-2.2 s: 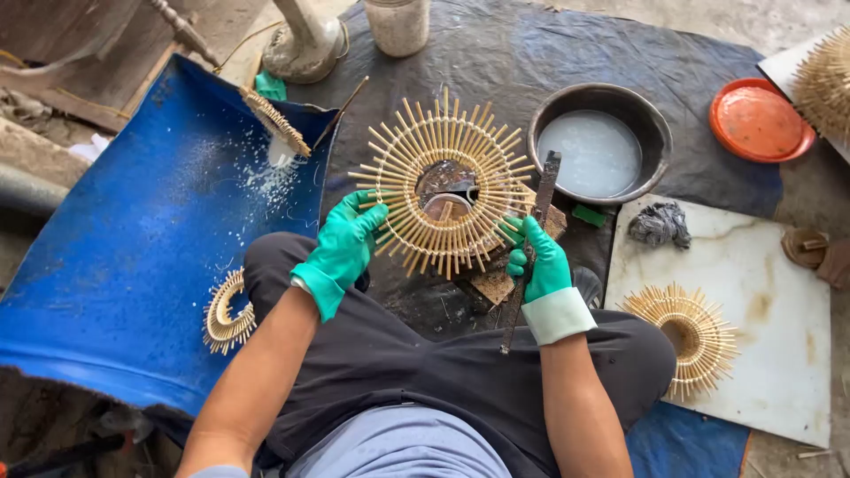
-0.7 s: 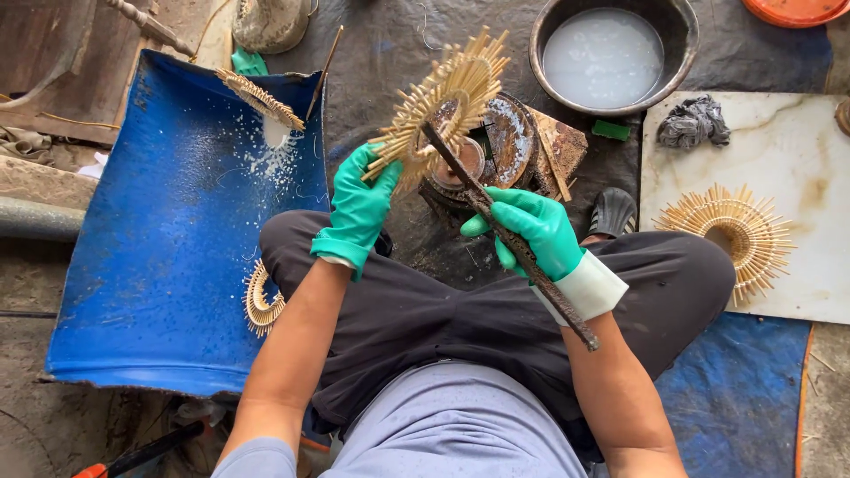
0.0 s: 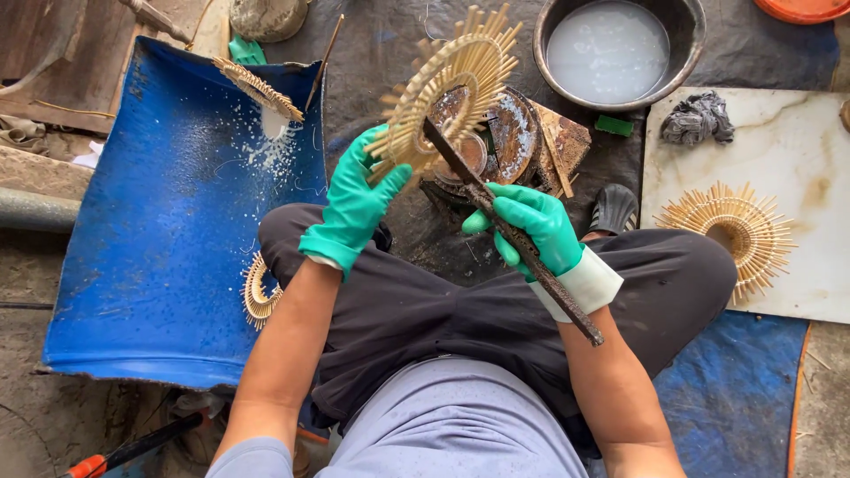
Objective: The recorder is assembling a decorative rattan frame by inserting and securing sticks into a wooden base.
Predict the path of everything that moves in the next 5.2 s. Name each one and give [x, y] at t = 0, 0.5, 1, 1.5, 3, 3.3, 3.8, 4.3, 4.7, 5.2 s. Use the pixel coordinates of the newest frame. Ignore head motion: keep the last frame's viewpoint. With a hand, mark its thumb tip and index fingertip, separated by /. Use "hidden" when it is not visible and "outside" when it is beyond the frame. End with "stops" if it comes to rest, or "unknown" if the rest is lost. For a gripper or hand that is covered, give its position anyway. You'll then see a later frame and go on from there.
spoked rattan ring frame: [449, 98] [424, 95] [441, 100] [428, 106] [424, 106] [440, 111] [424, 111] [436, 128] [422, 115] [439, 112]
long flat metal file: [513, 231] [504, 234] [504, 234] [503, 243] [498, 248] [503, 250] [500, 247] [505, 245] [499, 241] [508, 240]
left hand: [405, 166]/[395, 134] [384, 159]/[376, 139] [399, 165]/[388, 141] [385, 157]/[378, 138] [379, 161]/[370, 145] [384, 161]/[378, 140] [382, 166]/[375, 150] [395, 177]/[389, 156] [380, 166]/[372, 151] [397, 177]/[388, 154]
right hand: [502, 204]/[480, 188] [490, 211]/[472, 196] [494, 205]/[476, 190] [489, 213]/[473, 197] [488, 217]/[473, 202] [489, 221]/[470, 206] [491, 221]/[473, 205] [493, 214]/[473, 198] [485, 222]/[469, 205] [500, 210]/[477, 196]

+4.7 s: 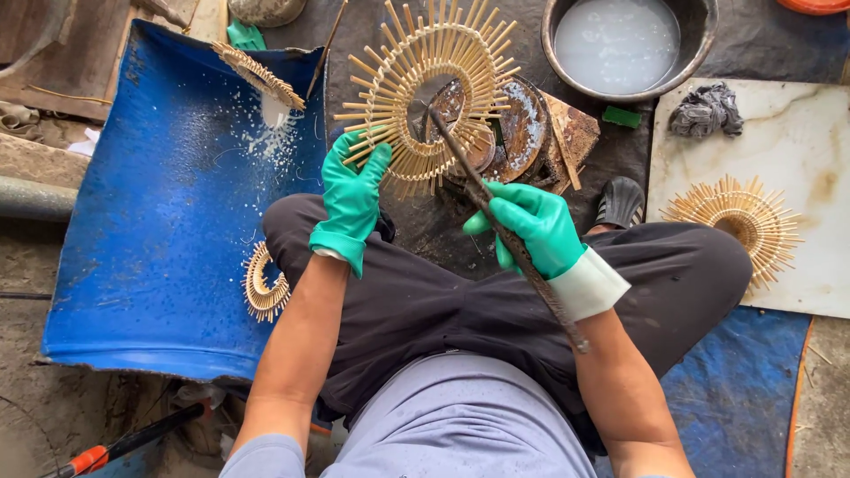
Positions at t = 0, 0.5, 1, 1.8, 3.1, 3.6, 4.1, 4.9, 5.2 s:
spoked rattan ring frame: [430, 96] [449, 92] [440, 94] [437, 94] [435, 98] [434, 100] [429, 107] [479, 141] [488, 144]
long flat metal file: [509, 230] [518, 229] [517, 239] [515, 243] [512, 228] [511, 227] [520, 235] [581, 163] [592, 140]
left hand: [386, 149]/[378, 133] [403, 161]/[395, 137] [391, 150]/[385, 135] [389, 153]/[383, 135] [392, 154]/[388, 135] [390, 157]/[386, 135] [380, 153]/[376, 139] [446, 194]/[462, 171] [457, 196]/[460, 146]
right hand: [495, 210]/[478, 192] [511, 197]/[487, 182] [503, 211]/[483, 196] [499, 213]/[479, 199] [507, 206]/[486, 190] [503, 210]/[482, 196] [507, 214]/[490, 196] [572, 141]/[563, 134] [564, 148]/[565, 136]

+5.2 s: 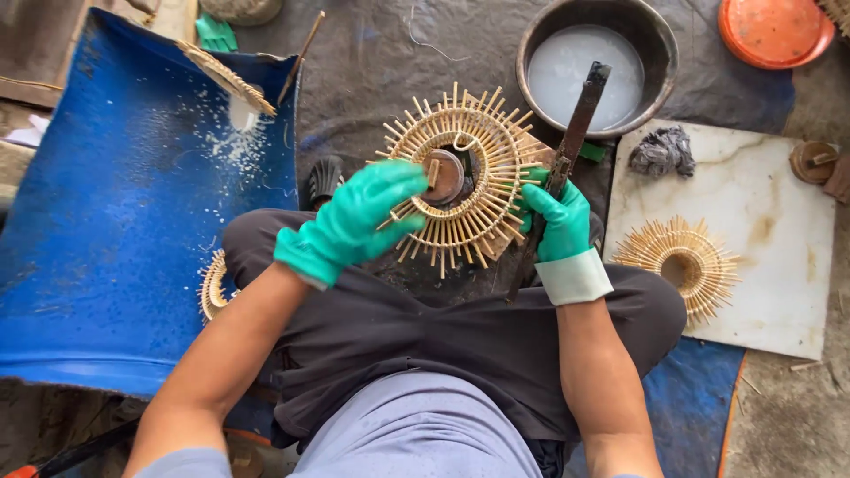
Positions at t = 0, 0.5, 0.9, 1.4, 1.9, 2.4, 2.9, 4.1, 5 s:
spoked rattan ring frame: [454, 175] [443, 187] [436, 159] [422, 161] [409, 159] [410, 166] [402, 162] [404, 166] [398, 153]
long flat metal file: [556, 182] [549, 174] [549, 180] [528, 168] [532, 196] [491, 146] stops
round brown mold with wooden handle: [437, 175] [437, 175] [437, 175] [437, 175] [437, 175] [437, 175] [437, 175] [410, 178] [404, 167]
left hand: [418, 239]/[424, 189] [452, 141]/[453, 129] [398, 132]/[397, 125] [387, 149]/[387, 145] [373, 151]/[372, 148] [381, 158]/[381, 159] [384, 160]/[381, 136] [372, 167]/[381, 152] [361, 147]/[367, 134]
right hand: [529, 189]/[531, 176] [523, 186]/[522, 170] [532, 166]/[529, 165] [509, 151]/[510, 160] [523, 193]/[537, 185] [488, 116]/[493, 123] [411, 146]/[435, 155] [454, 103]/[475, 108] [443, 149]/[475, 148]

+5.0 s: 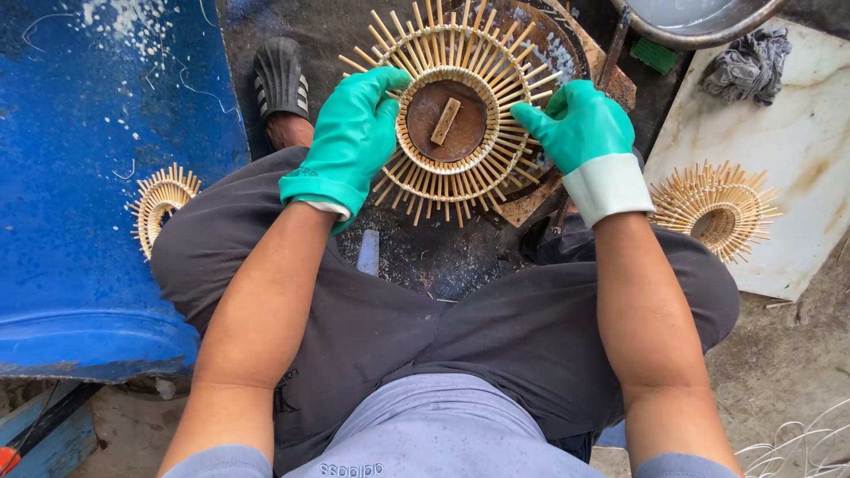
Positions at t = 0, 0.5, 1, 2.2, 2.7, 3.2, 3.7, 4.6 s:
spoked rattan ring frame: [448, 117] [444, 113] [442, 111] [443, 108] [465, 133] [462, 122] [469, 120] [471, 115]
round brown mold with wooden handle: [446, 121] [451, 121] [449, 118] [448, 117] [464, 139] [464, 130] [468, 128] [470, 121]
left hand: [392, 104]/[402, 81] [467, 155]/[465, 92] [463, 152]/[463, 91] [463, 152]/[465, 96] [479, 181]/[491, 125] [480, 173]/[500, 112] [483, 169]/[502, 111] [466, 170]/[473, 106]
right hand: [514, 117]/[558, 117] [513, 117]/[553, 120] [503, 102]/[563, 77] [532, 102]/[573, 95] [526, 112]/[573, 101] [524, 102]/[585, 86] [526, 93]/[589, 83] [565, 146]/[595, 150]

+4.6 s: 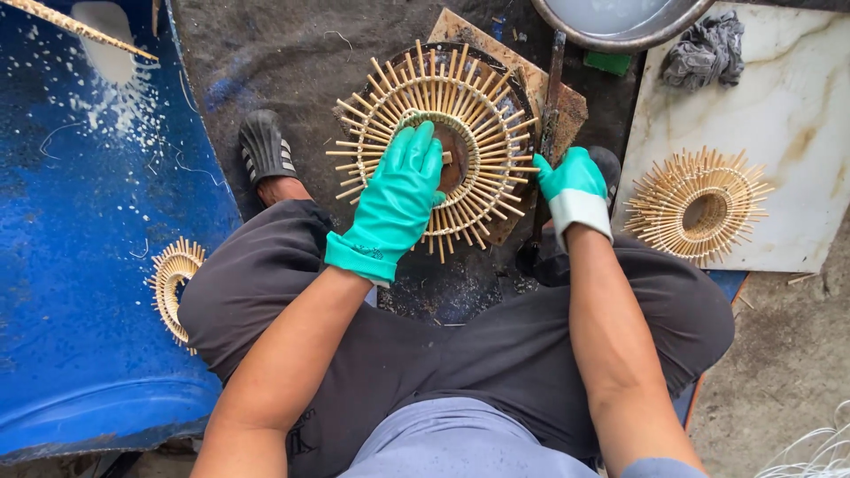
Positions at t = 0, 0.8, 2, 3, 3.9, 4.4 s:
long flat metal file: [547, 141] [686, 172] [532, 286] [534, 307] [534, 316] [522, 296]
left hand: [439, 199]/[433, 141] [427, 184]/[432, 132] [419, 160]/[435, 135] [428, 165]/[443, 136] [417, 165]/[444, 117] [441, 182]/[431, 119]
right hand: [536, 158]/[567, 157] [652, 179]/[639, 161] [524, 265]/[528, 226] [528, 283]/[530, 245] [529, 282]/[528, 247] [528, 266]/[533, 229]

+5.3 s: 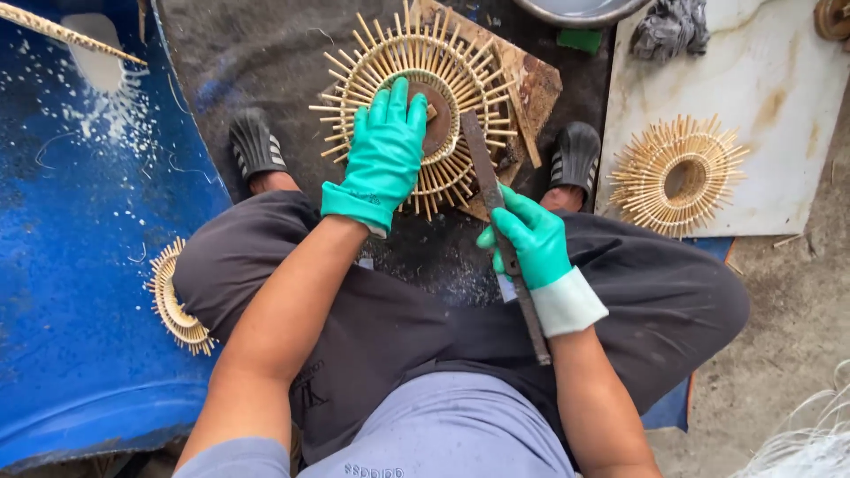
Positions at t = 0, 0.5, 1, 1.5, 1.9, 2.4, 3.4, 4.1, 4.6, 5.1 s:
long flat metal file: [506, 238] [522, 258] [509, 235] [510, 239] [522, 240] [528, 237] [509, 228] [509, 224] [500, 246] [516, 252]
left hand: [412, 136]/[416, 94] [405, 139]/[418, 93] [423, 152]/[412, 95] [422, 135]/[422, 96] [413, 144]/[428, 105] [414, 138]/[431, 101] [396, 136]/[417, 86] [416, 146]/[400, 88] [411, 142]/[394, 92] [397, 136]/[389, 91]
right hand: [498, 216]/[491, 188] [518, 234]/[511, 210] [512, 208]/[511, 181] [498, 215]/[491, 189] [519, 220]/[515, 192] [535, 215]/[531, 191] [501, 203]/[495, 180] [516, 197]/[511, 174] [489, 220]/[481, 199] [514, 225]/[506, 205]

